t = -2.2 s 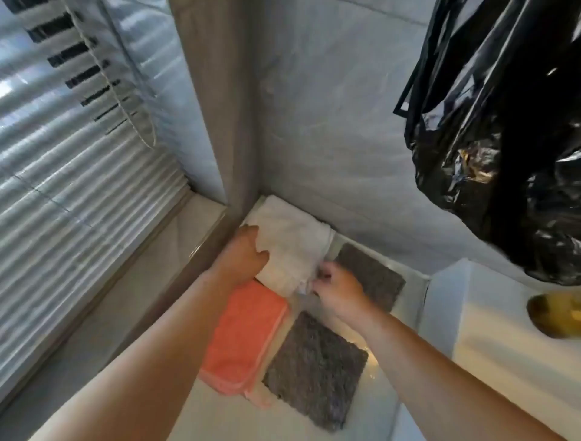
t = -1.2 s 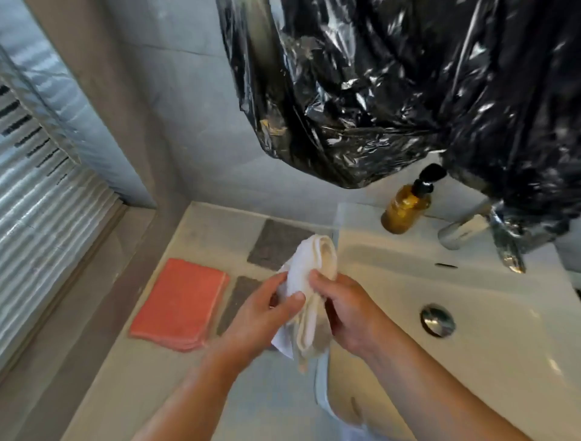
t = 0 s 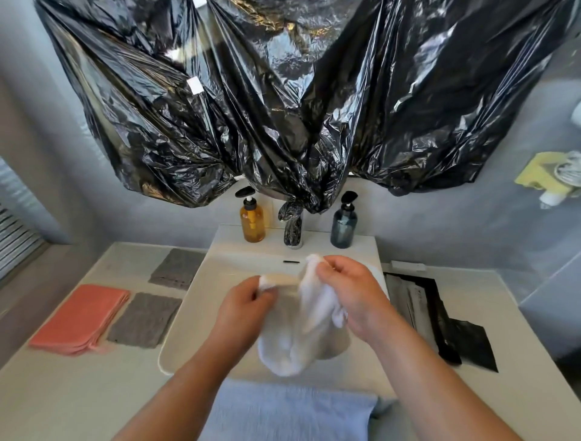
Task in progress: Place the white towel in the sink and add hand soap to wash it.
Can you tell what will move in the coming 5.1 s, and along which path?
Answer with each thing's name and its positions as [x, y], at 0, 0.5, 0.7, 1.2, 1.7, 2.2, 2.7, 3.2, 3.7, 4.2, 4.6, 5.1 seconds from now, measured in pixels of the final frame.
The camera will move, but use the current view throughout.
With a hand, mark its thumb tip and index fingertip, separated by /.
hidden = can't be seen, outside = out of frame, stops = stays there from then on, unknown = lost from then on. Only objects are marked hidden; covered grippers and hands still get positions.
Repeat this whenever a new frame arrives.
white towel: [300, 318] [283, 301] [277, 310] [290, 314] [275, 315] [288, 323] [282, 329] [245, 319] stops
amber soap pump bottle: [252, 220] [252, 220] [252, 220] [252, 220] [252, 220] [252, 220] [252, 220] [252, 220] [253, 220] [294, 324] [292, 332] [290, 336]
left hand: [276, 289]/[280, 298] [203, 237]/[209, 237] [266, 252]/[271, 253] [273, 335]/[276, 322] [242, 263]/[233, 275] [250, 267]/[246, 263] [276, 267]/[265, 252] [285, 203]/[286, 199] [266, 223]/[250, 217] [305, 330]/[297, 319] [295, 347]/[295, 334] [295, 345]/[296, 334]
right hand: [315, 267]/[312, 275] [362, 287]/[367, 298] [308, 279]/[298, 259] [303, 241]/[303, 250] [350, 262]/[359, 258] [337, 279]/[334, 273] [302, 278]/[304, 284] [298, 234]/[295, 245] [309, 254]/[305, 256] [280, 268]/[271, 265] [267, 293]/[261, 272] [266, 303]/[259, 286]

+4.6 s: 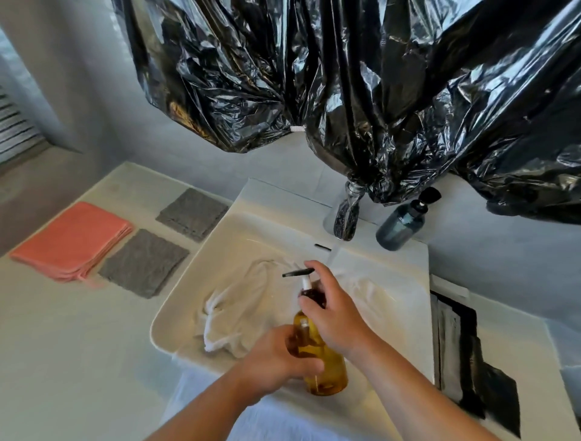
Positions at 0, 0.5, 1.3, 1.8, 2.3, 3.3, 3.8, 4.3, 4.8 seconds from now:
white towel: [259, 305] [259, 305] [259, 305] [259, 305] [292, 325] [286, 332] [298, 316] [309, 318] [303, 333]
amber soap pump bottle: [318, 347] [312, 348] [396, 395] [357, 344] [289, 193] stops
left hand: [319, 368]/[320, 349] [317, 363]/[319, 346] [401, 414]/[398, 394] [364, 367]/[358, 339] [301, 213]/[283, 193] [293, 301]/[303, 268] [313, 249]/[305, 252] [277, 306]/[263, 310] [302, 291]/[288, 279]
right hand: [298, 291]/[298, 264] [292, 298]/[289, 277] [376, 333]/[379, 314] [363, 296]/[367, 270] [358, 303]/[359, 290] [340, 329]/[340, 325] [349, 316]/[360, 308] [340, 346]/[349, 335] [335, 319]/[340, 317]

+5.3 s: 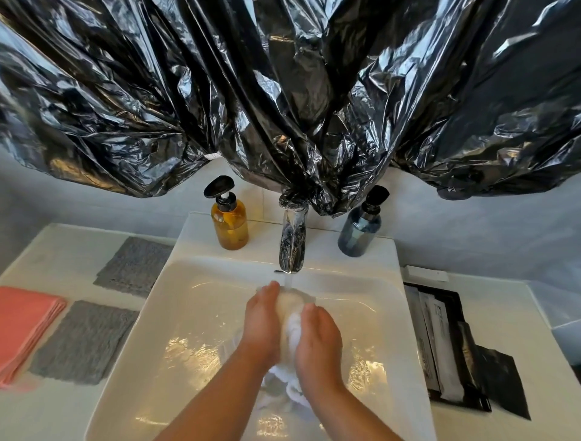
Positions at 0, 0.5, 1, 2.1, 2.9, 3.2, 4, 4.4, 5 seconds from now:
white towel: [289, 341] [296, 338] [287, 338] [292, 341] [292, 351] [271, 336] [285, 328] [278, 351] [286, 333]
left hand: [276, 284]/[292, 299] [290, 336]/[281, 352] [289, 279]/[298, 290] [296, 283]/[307, 297] [311, 306]/[307, 309] [255, 272]/[285, 288] [261, 292]/[271, 297] [284, 279]/[291, 294] [262, 275]/[293, 293]
right hand: [310, 303]/[295, 320] [324, 277]/[316, 288] [308, 293]/[293, 312] [308, 284]/[308, 313] [327, 267]/[328, 279] [298, 310]/[291, 318] [335, 279]/[324, 282] [298, 279]/[291, 289] [321, 308]/[301, 302]

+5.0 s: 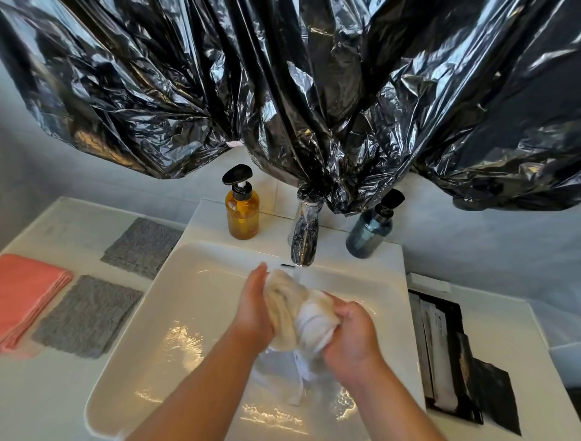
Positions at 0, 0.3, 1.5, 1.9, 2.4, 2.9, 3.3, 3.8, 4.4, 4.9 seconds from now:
white towel: [298, 323] [292, 339] [296, 330] [299, 323] [299, 328] [300, 318] [307, 322] [295, 333] [303, 332] [325, 316]
left hand: [272, 266]/[301, 286] [302, 272]/[304, 284] [299, 287]/[298, 305] [259, 288]/[276, 293] [299, 294]/[302, 307] [283, 261]/[303, 279] [302, 303]/[299, 318] [297, 277]/[308, 288] [307, 296]/[307, 319] [319, 362]/[314, 324]
right hand: [326, 304]/[307, 296] [311, 274]/[301, 287] [316, 265]/[304, 272] [348, 292]/[335, 302] [321, 257]/[307, 276] [327, 283]/[310, 301] [333, 249]/[319, 267] [314, 269]/[299, 283] [315, 264]/[309, 283] [353, 269]/[328, 291]

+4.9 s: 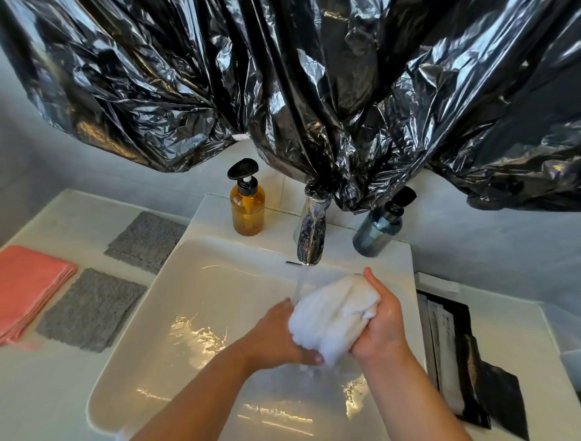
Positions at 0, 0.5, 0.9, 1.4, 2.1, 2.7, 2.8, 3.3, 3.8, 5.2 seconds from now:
white towel: [331, 316] [299, 318] [302, 316] [299, 321] [295, 309] [291, 319] [296, 307] [287, 330] [284, 312] [300, 308]
left hand: [324, 364]/[320, 324] [288, 276]/[280, 292] [297, 304]/[297, 300] [280, 269]/[278, 290] [277, 296]/[285, 293] [298, 291]/[287, 306] [289, 296]/[270, 305] [279, 338]/[278, 279] [265, 277]/[276, 281] [289, 331]/[282, 319]
right hand: [362, 269]/[335, 291] [327, 285]/[305, 294] [316, 263]/[321, 276] [316, 286]/[311, 299] [340, 265]/[326, 272] [314, 272]/[323, 290] [325, 266]/[338, 283] [304, 350]/[316, 317] [321, 318]/[314, 300] [342, 247]/[323, 261]

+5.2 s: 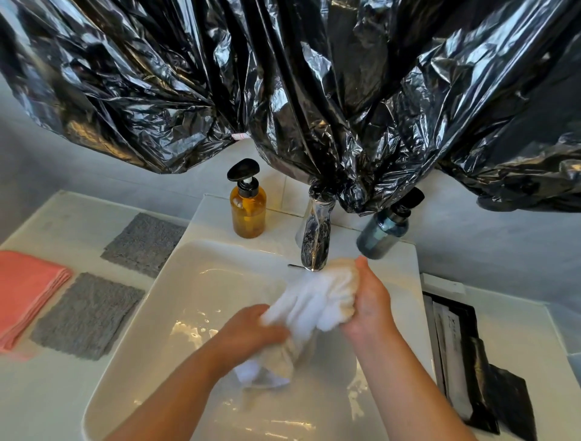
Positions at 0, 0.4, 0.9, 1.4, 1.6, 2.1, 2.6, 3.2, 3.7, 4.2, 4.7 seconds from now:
white towel: [304, 314] [305, 322] [305, 309] [299, 328] [294, 332] [295, 332] [301, 326] [300, 354] [299, 331] [308, 336] [295, 352]
left hand: [293, 338]/[285, 325] [297, 258]/[298, 284] [299, 323]/[279, 309] [293, 326]/[292, 314] [280, 322]/[260, 304] [285, 307]/[288, 298] [299, 279]/[300, 287] [268, 301]/[273, 303] [317, 350]/[308, 340] [311, 336]/[308, 350] [294, 330]/[303, 296]
right hand: [347, 251]/[327, 265] [326, 296]/[316, 307] [348, 262]/[341, 275] [297, 336]/[301, 299] [313, 329]/[302, 312] [309, 329]/[303, 313] [317, 287]/[306, 297] [338, 307]/[331, 316] [321, 302]/[312, 314] [380, 285]/[360, 281] [328, 320]/[319, 302]

